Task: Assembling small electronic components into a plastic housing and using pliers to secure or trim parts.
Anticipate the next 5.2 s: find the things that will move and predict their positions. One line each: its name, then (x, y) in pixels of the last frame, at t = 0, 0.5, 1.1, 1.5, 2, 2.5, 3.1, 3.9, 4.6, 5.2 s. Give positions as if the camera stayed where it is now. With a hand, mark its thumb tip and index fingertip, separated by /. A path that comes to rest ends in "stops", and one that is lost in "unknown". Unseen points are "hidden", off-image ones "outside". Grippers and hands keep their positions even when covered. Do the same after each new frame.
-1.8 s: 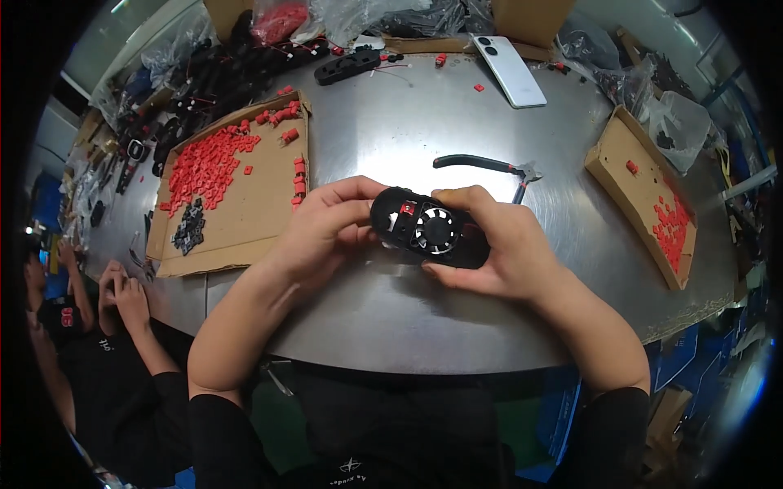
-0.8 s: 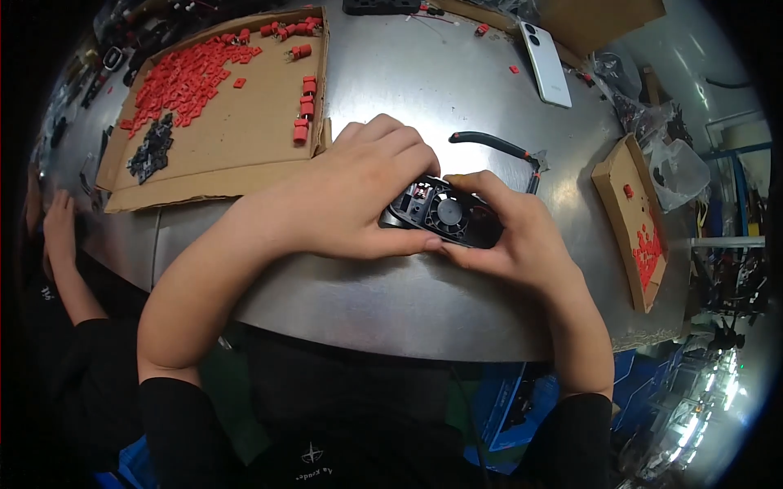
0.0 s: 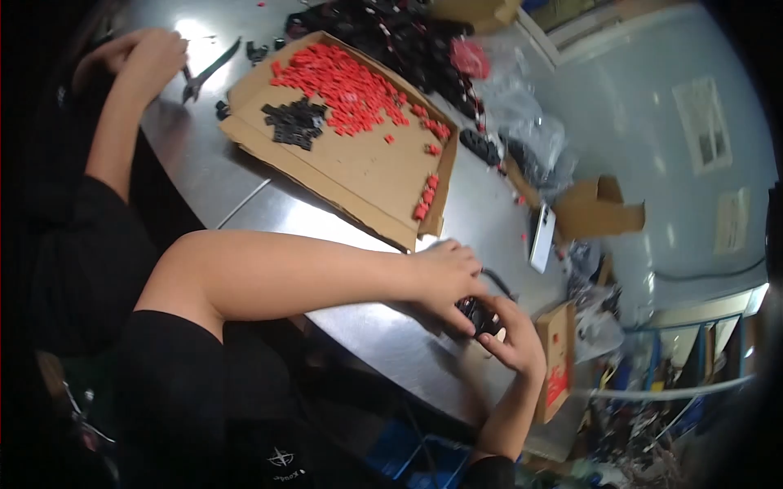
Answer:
black plastic housing with fan: (476, 314) (473, 311) (475, 313) (466, 314) (462, 315) (465, 331) (457, 325) (466, 332) stops
black-handled cutting pliers: (500, 285) (500, 285) (500, 285) (500, 285) (500, 285) (500, 285) (500, 285) (500, 285) (500, 285) (524, 339)
small red plastic clip: hidden (386, 115) (508, 235) (518, 303) (514, 308) (520, 314) (465, 316) (464, 320) stops
left hand: (464, 331)/(472, 293) (474, 335)/(493, 293) (471, 330)/(470, 291) (456, 329)/(457, 290) (452, 330)/(454, 289) (455, 346)/(455, 306) (454, 341)/(458, 306) (451, 343)/(460, 309) (460, 349)/(460, 309) (458, 350)/(459, 314)
right hand: (476, 331)/(485, 295) (392, 130)/(389, 114) (510, 238)/(513, 230) (523, 311)/(527, 306) (515, 315)/(519, 309) (520, 317)/(525, 318) (466, 324)/(474, 314) (470, 341)/(475, 324) (493, 344)/(510, 283) (605, 360)/(589, 313)

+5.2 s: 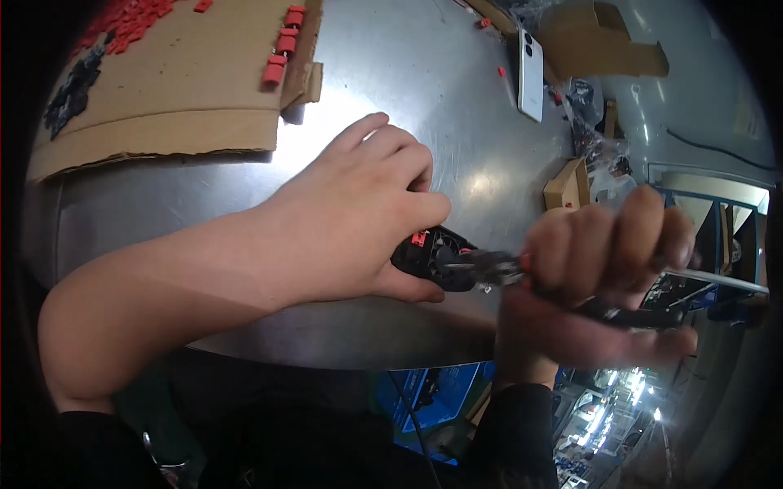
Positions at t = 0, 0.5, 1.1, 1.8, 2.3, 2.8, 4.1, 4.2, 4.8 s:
black plastic housing with fan: (437, 257) (429, 258) (437, 258) (444, 256) (444, 256) (446, 253) (443, 287) (445, 286) (432, 288)
black-handled cutting pliers: (538, 274) (517, 285) (504, 262) (499, 262) (493, 272) (519, 282) (463, 254) (463, 251) (539, 264)
small red plastic clip: (418, 238) (416, 241) (425, 236) (428, 236) (428, 238) (432, 238) hidden hidden (425, 274)
left hand: (423, 286)/(413, 222) (412, 279)/(418, 222) (421, 272)/(414, 217) (425, 271)/(416, 212) (425, 269)/(418, 208) (422, 264)/(427, 204) (413, 297)/(421, 257) (424, 296)/(431, 249) (413, 308)/(413, 254)
right hand: (692, 354)/(677, 244) (641, 393)/(596, 266) (655, 403)/(620, 228) (659, 395)/(630, 202) (629, 436)/(626, 212) (629, 402)/(583, 252) (613, 314)/(576, 323) (610, 317)/(573, 331) (672, 330)/(648, 282)

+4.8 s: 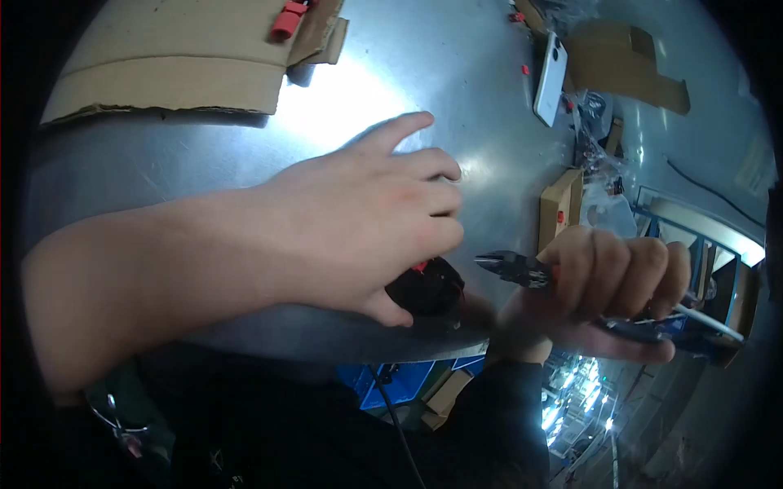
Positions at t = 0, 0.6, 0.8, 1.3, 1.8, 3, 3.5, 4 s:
black plastic housing with fan: (425, 282) (434, 275) (440, 275) (442, 274) (442, 283) (449, 291) (448, 301) (441, 279)
black-handled cutting pliers: (544, 278) (526, 312) (531, 328) (546, 316) (471, 263) (473, 273) (476, 274) (565, 347)
small red plastic clip: (420, 267) (428, 250) (436, 257) (434, 252) (432, 262) hidden hidden (426, 253)
left hand: (401, 301)/(409, 243) (406, 282)/(437, 220) (418, 288)/(436, 224) (417, 289)/(420, 226) (421, 289)/(418, 231) (417, 292)/(423, 258) (407, 303)/(411, 266) (407, 299)/(404, 233)
right hand: (665, 374)/(652, 323) (638, 419)/(600, 284) (609, 487)/(569, 307) (621, 405)/(565, 326) (627, 351)/(568, 341) (625, 381)/(566, 356) (616, 388)/(545, 375) (613, 467)/(661, 352)

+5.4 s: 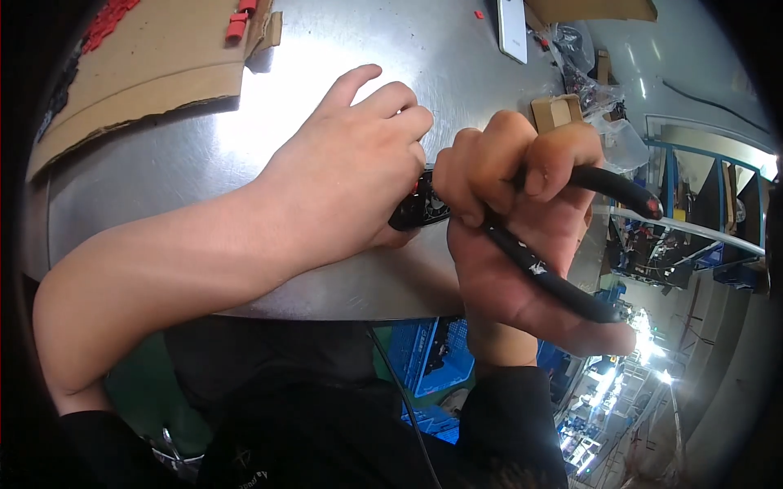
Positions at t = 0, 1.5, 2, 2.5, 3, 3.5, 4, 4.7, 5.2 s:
black-handled cutting pliers: (499, 222) (496, 200) (485, 245) (465, 271) (515, 232) (499, 246) (498, 249) (474, 257) (497, 217)
left hand: (399, 211)/(395, 171) (396, 233)/(410, 180) (402, 222)/(405, 174) (412, 229)/(397, 178) (403, 230)/(400, 178) (402, 225)/(399, 177) (405, 228)/(396, 179) (411, 224)/(395, 170) (405, 227)/(388, 180)
right hand: (598, 387)/(545, 181) (679, 276)/(544, 122) (569, 416)/(532, 224) (480, 432)/(500, 292) (626, 360)/(594, 227) (586, 391)/(565, 242) (592, 388)/(571, 240) (498, 403)/(508, 266) (619, 357)/(583, 221)

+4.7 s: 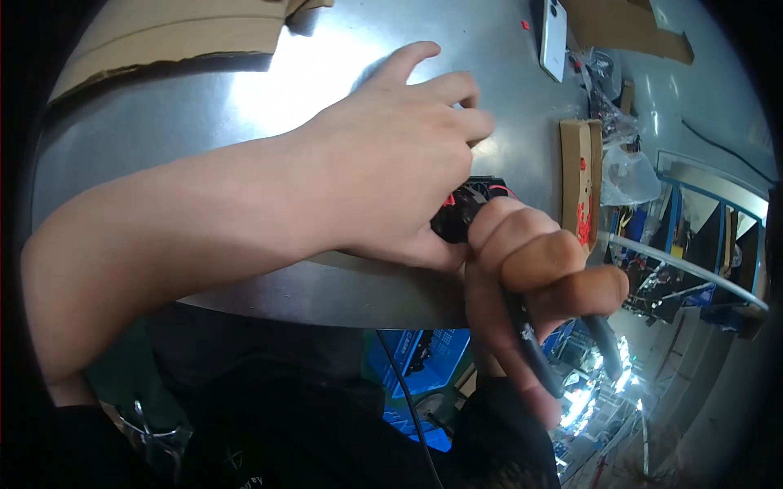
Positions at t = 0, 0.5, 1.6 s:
black-handled cutting pliers: (514, 281) (537, 241) (549, 255)
left hand: (438, 232)/(428, 172) (432, 235)/(422, 181) (426, 238)/(450, 185)
right hand: (516, 430)/(550, 296) (631, 392)/(621, 259) (646, 376)/(618, 241)

